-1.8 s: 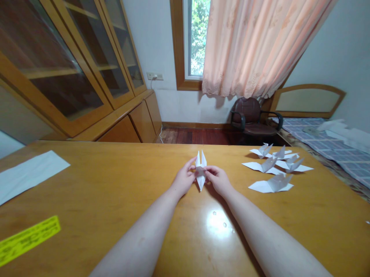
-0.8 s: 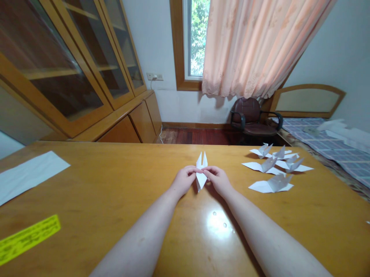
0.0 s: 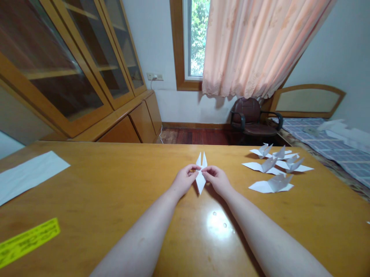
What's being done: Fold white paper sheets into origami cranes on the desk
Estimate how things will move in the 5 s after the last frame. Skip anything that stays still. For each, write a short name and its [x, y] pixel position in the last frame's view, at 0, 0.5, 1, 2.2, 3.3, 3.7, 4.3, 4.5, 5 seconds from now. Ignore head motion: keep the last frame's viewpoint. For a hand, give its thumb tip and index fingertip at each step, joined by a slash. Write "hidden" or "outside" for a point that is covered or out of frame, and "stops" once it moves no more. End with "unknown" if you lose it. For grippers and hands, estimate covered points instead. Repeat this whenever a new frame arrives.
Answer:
white paper crane: [201, 173] [201, 173] [201, 173] [200, 174] [201, 174] [202, 178] [203, 182] stops
right hand: [203, 173]/[203, 173] [203, 173]/[203, 173] [203, 173]/[203, 173] [203, 174]/[202, 174] [203, 174]/[209, 172] [202, 174]/[208, 172] [202, 175]/[209, 174] stops

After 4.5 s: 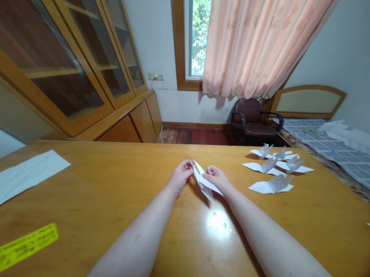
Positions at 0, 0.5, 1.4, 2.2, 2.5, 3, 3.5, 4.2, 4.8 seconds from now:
white paper crane: [203, 182] [205, 181] [202, 181] [202, 182] [201, 181] [199, 174] [196, 176] [199, 174] [212, 163]
left hand: [197, 170]/[195, 164] [193, 166]/[194, 165] [195, 167]/[192, 169] [194, 167]/[189, 165] [197, 168]/[195, 170] [192, 163]/[191, 164] [194, 166]/[194, 166] [197, 168]/[197, 168] [191, 168]/[192, 168]
right hand: [202, 175]/[210, 174] [203, 173]/[211, 173] [203, 175]/[209, 176] [202, 177]/[208, 177] [202, 176]/[205, 172] [208, 169]/[206, 169] [204, 178]/[199, 169] [201, 176]/[200, 175] [218, 166]/[217, 165]

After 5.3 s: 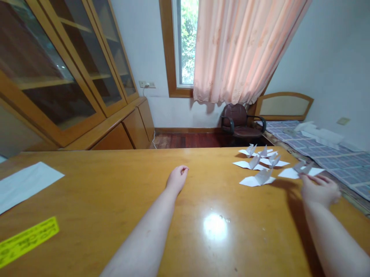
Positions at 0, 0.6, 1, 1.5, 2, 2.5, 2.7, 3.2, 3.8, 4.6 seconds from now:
white paper crane: [299, 171] [286, 177] [291, 176] stops
white paper crane: [258, 179] [258, 179] [258, 179] [258, 179] [258, 179] [258, 179] [258, 179] [258, 179] [253, 177] [205, 167]
left hand: [187, 170]/[188, 170] [187, 170]/[188, 171] [186, 169]/[188, 172] [199, 175]/[197, 166] [199, 175]/[191, 164] [199, 175]/[191, 164] [199, 175]/[191, 164] [197, 177]/[190, 167] [196, 177]/[190, 167] [201, 173]/[201, 169]
right hand: [302, 172]/[308, 173] [287, 180]/[293, 180] unknown

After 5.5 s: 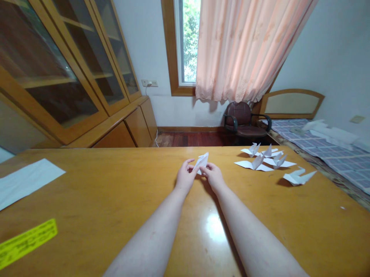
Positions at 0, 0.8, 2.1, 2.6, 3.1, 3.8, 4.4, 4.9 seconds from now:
white paper crane: [201, 163] [200, 168] [198, 171] [198, 171] [195, 168] [198, 164] stops
left hand: [198, 167]/[194, 161] [198, 167]/[197, 161] [193, 165]/[191, 165] [196, 165]/[194, 164] [192, 163]/[188, 161] [197, 165]/[193, 162] [201, 167]/[196, 163] [197, 165]/[198, 165]

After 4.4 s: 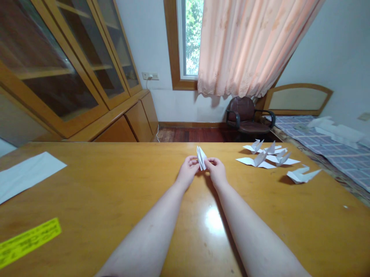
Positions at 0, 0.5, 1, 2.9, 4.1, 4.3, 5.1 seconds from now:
white paper crane: [201, 159] [200, 159] [200, 161] [197, 165] [202, 172] [200, 173] [204, 164]
left hand: [201, 163]/[197, 158] [197, 161]/[199, 161] [198, 161]/[199, 162] [194, 163]/[189, 155] [201, 164]/[203, 158] [199, 163]/[201, 159] [199, 163]/[198, 157]

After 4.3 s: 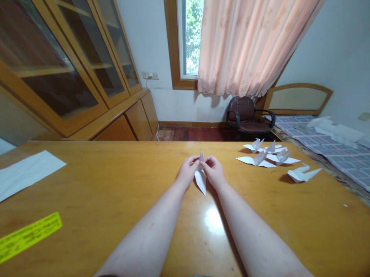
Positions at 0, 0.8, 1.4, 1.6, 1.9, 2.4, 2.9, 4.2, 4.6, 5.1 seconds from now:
white paper crane: [201, 172] [204, 163] [201, 165] [204, 164] [195, 162] [194, 163] [200, 165] [203, 165] [205, 159] [204, 161]
left hand: [199, 161]/[201, 157] [199, 162]/[198, 156] [196, 159]/[196, 154] [202, 163]/[200, 155] [193, 158]/[191, 156] [191, 156]/[187, 155] [196, 159]/[195, 158] [200, 164]/[203, 162] [203, 165]/[205, 165] [200, 163]/[198, 161]
right hand: [201, 162]/[204, 163] [206, 159]/[208, 160] [208, 158]/[209, 158] [205, 159]/[206, 158] [204, 158]/[202, 159] [196, 166]/[196, 166] [201, 162]/[198, 165] [206, 161]/[203, 162] [210, 156]/[203, 159] [204, 159]/[202, 162]

